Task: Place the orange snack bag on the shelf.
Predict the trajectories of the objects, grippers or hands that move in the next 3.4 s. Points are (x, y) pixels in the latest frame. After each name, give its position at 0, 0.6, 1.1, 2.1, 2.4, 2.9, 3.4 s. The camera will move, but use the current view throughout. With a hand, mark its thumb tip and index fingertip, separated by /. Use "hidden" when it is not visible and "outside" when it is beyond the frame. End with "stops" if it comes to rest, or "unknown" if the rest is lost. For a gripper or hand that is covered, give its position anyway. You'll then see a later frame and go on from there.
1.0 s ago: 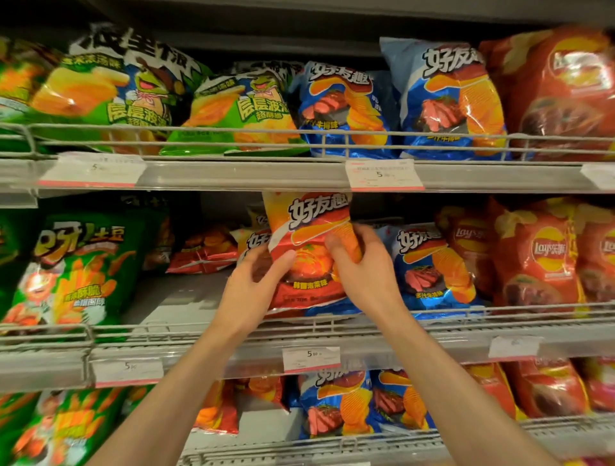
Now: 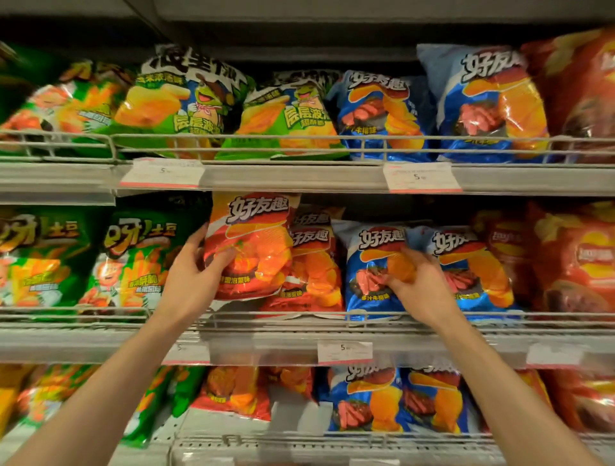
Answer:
orange snack bag: (250, 245) (232, 271) (228, 272) (220, 276) stops
left hand: (232, 248)/(209, 222) (244, 264)/(232, 247) (250, 286)/(244, 258) (306, 264)/(295, 245) (320, 275)/(307, 246) (319, 274)/(305, 246) (312, 274)/(298, 254)
right hand: (382, 276)/(399, 251) (383, 277)/(398, 256) (278, 277)/(291, 242) (364, 273)/(374, 245) (364, 276)/(372, 250) (411, 266)/(423, 256) (389, 284)/(397, 274)

